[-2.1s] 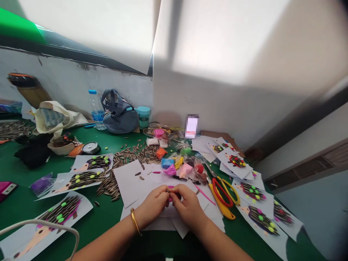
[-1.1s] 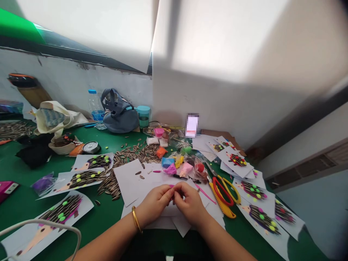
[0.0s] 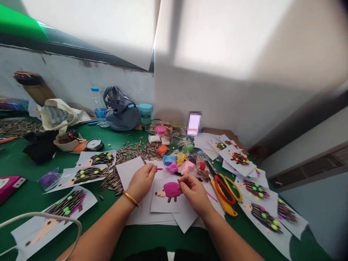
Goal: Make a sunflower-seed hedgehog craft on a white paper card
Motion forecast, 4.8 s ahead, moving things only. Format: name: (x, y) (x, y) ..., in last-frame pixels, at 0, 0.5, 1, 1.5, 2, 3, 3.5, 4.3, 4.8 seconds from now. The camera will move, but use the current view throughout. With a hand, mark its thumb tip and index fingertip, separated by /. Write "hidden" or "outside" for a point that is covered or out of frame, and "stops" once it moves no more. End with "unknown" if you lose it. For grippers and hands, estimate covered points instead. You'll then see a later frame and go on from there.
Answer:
striped sunflower seed: hidden hidden hidden (175, 182) (180, 178) (169, 187) stops
left hand: (157, 166)/(157, 173) (155, 171)/(157, 172) (165, 177)/(164, 177) (173, 186)/(175, 186) (159, 180)/(169, 171) (162, 187)/(171, 179) stops
right hand: (179, 183)/(180, 184) (181, 183)/(180, 183) (180, 183)/(178, 183) (175, 185)/(175, 183) (182, 180)/(179, 178) (175, 188)/(169, 187) (174, 186)/(169, 187) (174, 187)/(169, 190) (174, 186)/(169, 184)

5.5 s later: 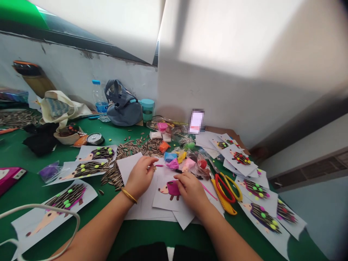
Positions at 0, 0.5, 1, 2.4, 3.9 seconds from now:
left hand: (153, 166)/(159, 162) (154, 168)/(154, 169) (153, 166)/(158, 164) (154, 167)/(157, 165) (151, 166)/(153, 167)

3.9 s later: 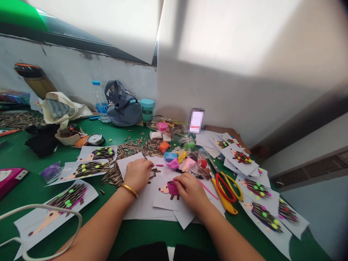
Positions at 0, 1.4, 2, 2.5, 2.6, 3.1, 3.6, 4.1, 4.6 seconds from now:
striped sunflower seed: hidden hidden hidden (157, 167) (167, 175) (170, 182) (170, 185) stops
left hand: (151, 166)/(153, 167) (157, 172)/(157, 172) (157, 171)/(157, 172) (158, 170)/(158, 170) (162, 173)/(163, 174) (167, 183)/(169, 180) (162, 179)/(166, 181) (162, 182)/(167, 185) (164, 184)/(168, 186)

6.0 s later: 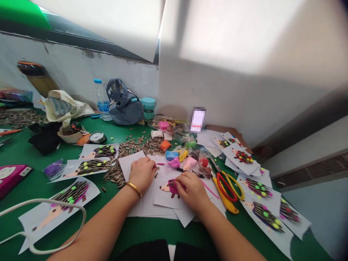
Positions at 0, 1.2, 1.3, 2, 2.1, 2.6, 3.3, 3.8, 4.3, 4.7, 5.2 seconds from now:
striped sunflower seed: hidden (170, 176) (172, 179) (179, 179) (178, 179) (174, 180) (172, 184) stops
left hand: (156, 168)/(155, 169) (168, 174)/(171, 167) (171, 180)/(175, 169) (168, 175)/(170, 174) (168, 175)/(169, 176) (167, 176)/(169, 176) (167, 177)/(168, 178) (167, 177)/(169, 177) (166, 175)/(168, 175) (157, 170)/(156, 170) (164, 171)/(166, 170)
right hand: (177, 181)/(174, 182) (178, 182)/(172, 175) (177, 182)/(171, 180) (181, 180)/(177, 179) (181, 180)/(177, 177) (181, 183)/(174, 179) (176, 187)/(174, 189) (174, 188)/(173, 189) (177, 187)/(175, 185) (183, 183)/(179, 182) (181, 181)/(177, 180)

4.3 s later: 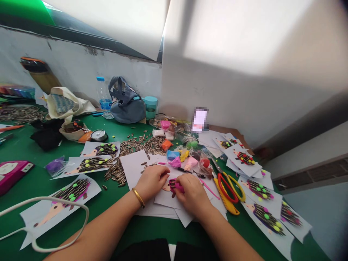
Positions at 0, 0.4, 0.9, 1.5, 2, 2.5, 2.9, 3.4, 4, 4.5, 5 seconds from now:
striped sunflower seed: hidden hidden (166, 168) (176, 181) (175, 185) (174, 186) (172, 187) (172, 188) hidden hidden hidden
left hand: (167, 174)/(169, 174) (158, 169)/(157, 169) (165, 170)/(167, 170) (174, 181)/(175, 181) (167, 174)/(167, 178) (167, 174)/(167, 178) (168, 176)/(168, 178) (168, 177)/(168, 178) (168, 180)/(168, 178) stops
right hand: (178, 186)/(176, 185) (184, 183)/(180, 181) (182, 181)/(178, 180) (180, 182)/(178, 185) (178, 190)/(177, 192) (176, 189)/(177, 191) (174, 189)/(175, 191) (176, 190)/(178, 190) (176, 188)/(180, 189) (175, 189)/(179, 190) (177, 183)/(180, 187)

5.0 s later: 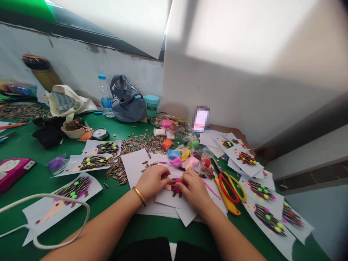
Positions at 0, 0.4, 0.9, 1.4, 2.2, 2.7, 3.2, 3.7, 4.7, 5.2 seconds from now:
left hand: (170, 179)/(169, 178) (170, 174)/(170, 175) (156, 162)/(156, 162) (154, 162)/(156, 161) (175, 177)/(177, 175) (167, 174)/(169, 175) (168, 174)/(169, 176) (168, 174)/(169, 176) (167, 174)/(170, 175) (152, 163)/(150, 163)
right hand: (178, 182)/(181, 186) (178, 181)/(181, 186) (182, 179)/(181, 183) (182, 179)/(180, 183) (182, 180)/(177, 173) (185, 181)/(180, 182) (183, 181)/(179, 182) (180, 180)/(178, 182) (180, 180)/(178, 183) (183, 178)/(179, 178)

